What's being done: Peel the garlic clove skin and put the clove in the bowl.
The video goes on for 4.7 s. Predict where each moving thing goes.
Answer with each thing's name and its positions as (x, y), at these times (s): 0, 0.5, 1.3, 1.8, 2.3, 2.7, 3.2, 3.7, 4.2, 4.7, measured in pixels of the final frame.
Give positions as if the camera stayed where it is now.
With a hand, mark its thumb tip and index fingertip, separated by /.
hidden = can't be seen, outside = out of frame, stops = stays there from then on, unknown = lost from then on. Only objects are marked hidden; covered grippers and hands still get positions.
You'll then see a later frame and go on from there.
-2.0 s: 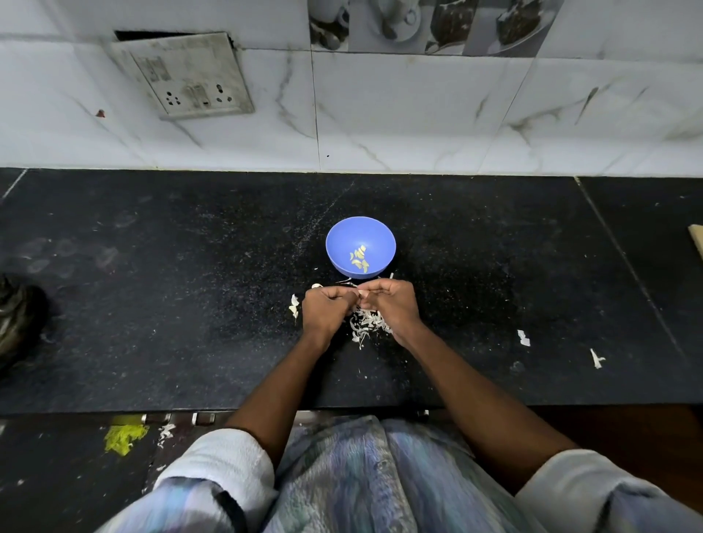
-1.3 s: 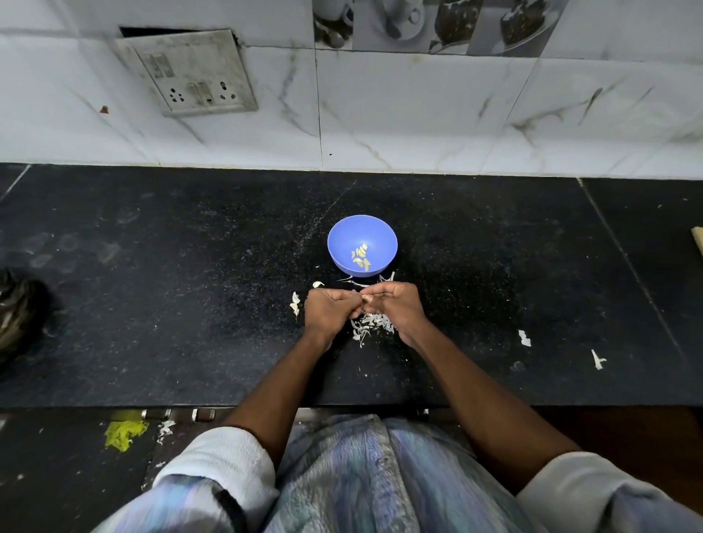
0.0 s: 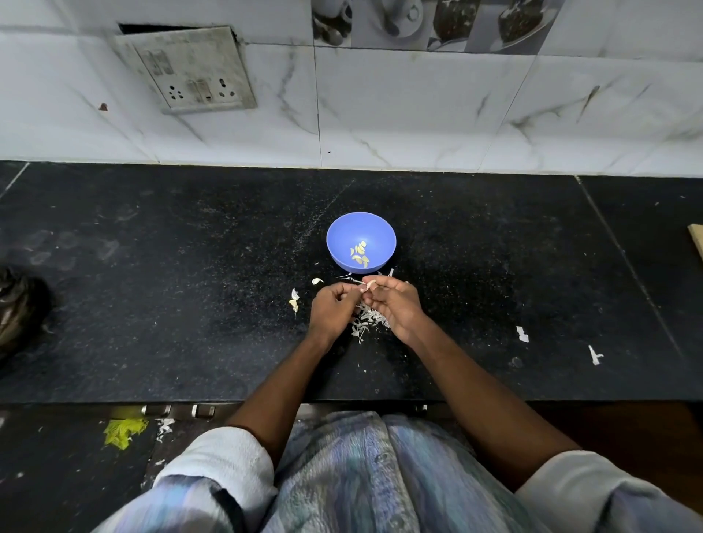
left hand: (359, 289)/(365, 296) (361, 301)/(358, 310) (358, 289)/(360, 290) (358, 291)/(362, 292) (359, 293)/(363, 297) (356, 295)/(363, 297) (366, 295)/(364, 299) (371, 300)/(367, 304) (363, 296)/(361, 300) (354, 293)/(357, 293)

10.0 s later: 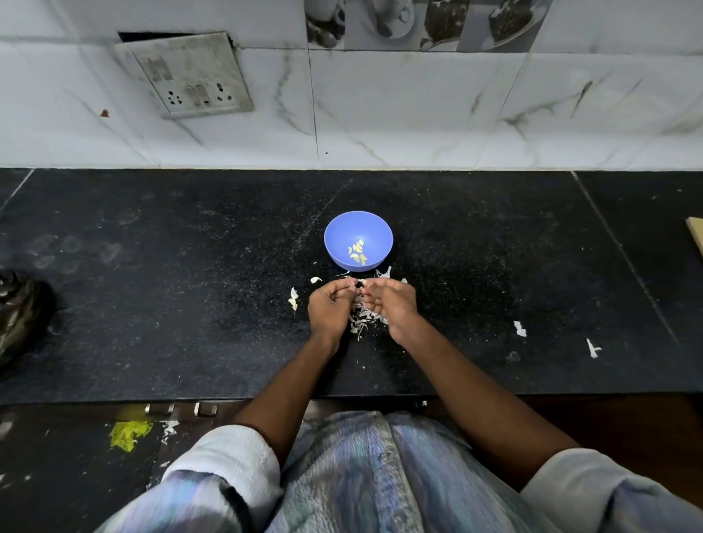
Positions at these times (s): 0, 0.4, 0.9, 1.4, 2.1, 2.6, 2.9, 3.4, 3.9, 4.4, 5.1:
small garlic clove: (358, 285) (363, 286) (364, 247) (343, 253) stops
small garlic clove: (292, 302) (292, 302) (292, 302) (290, 301) (287, 299) (282, 308) (286, 296) (344, 288) (363, 279) (364, 279) (367, 285)
left hand: (352, 293)/(356, 285) (361, 288)/(361, 283) (361, 293)/(363, 287) (294, 301)/(300, 280) (268, 298)/(279, 284) (262, 303)/(273, 291) (273, 302)/(281, 290) (342, 289)/(343, 282) (356, 280)/(358, 275) (361, 282)/(364, 283) (363, 286)/(369, 288)
right hand: (368, 289)/(365, 285) (368, 288)/(363, 297) (370, 252)/(366, 247) (325, 297)/(312, 292) (295, 301)/(288, 295) (289, 307)/(285, 305) (301, 301)/(295, 300) (351, 295)/(347, 292) (367, 283)/(364, 279) (368, 283)/(364, 277) (369, 287)/(364, 283)

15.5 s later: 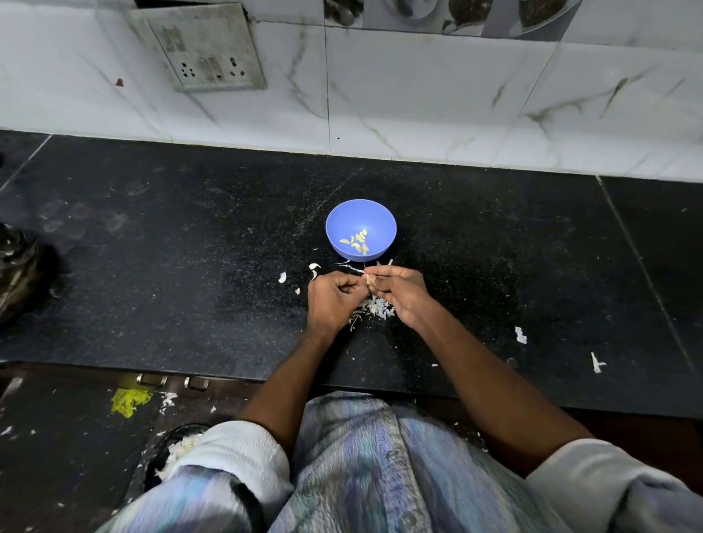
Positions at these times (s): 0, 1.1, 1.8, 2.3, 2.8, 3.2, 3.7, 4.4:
small garlic clove: (368, 279) (363, 278) (368, 279) (364, 272) (364, 271) (364, 269) stops
left hand: (367, 286)/(364, 283) (353, 277)/(358, 277) (364, 291)/(364, 279) (357, 276)/(362, 272) (357, 274)/(362, 272) (359, 272)/(360, 265) stops
right hand: (368, 285)/(366, 273) (365, 285)/(362, 276) (369, 283)/(369, 274) (366, 277)/(366, 271) (365, 277)/(364, 270) (365, 273)/(364, 267) stops

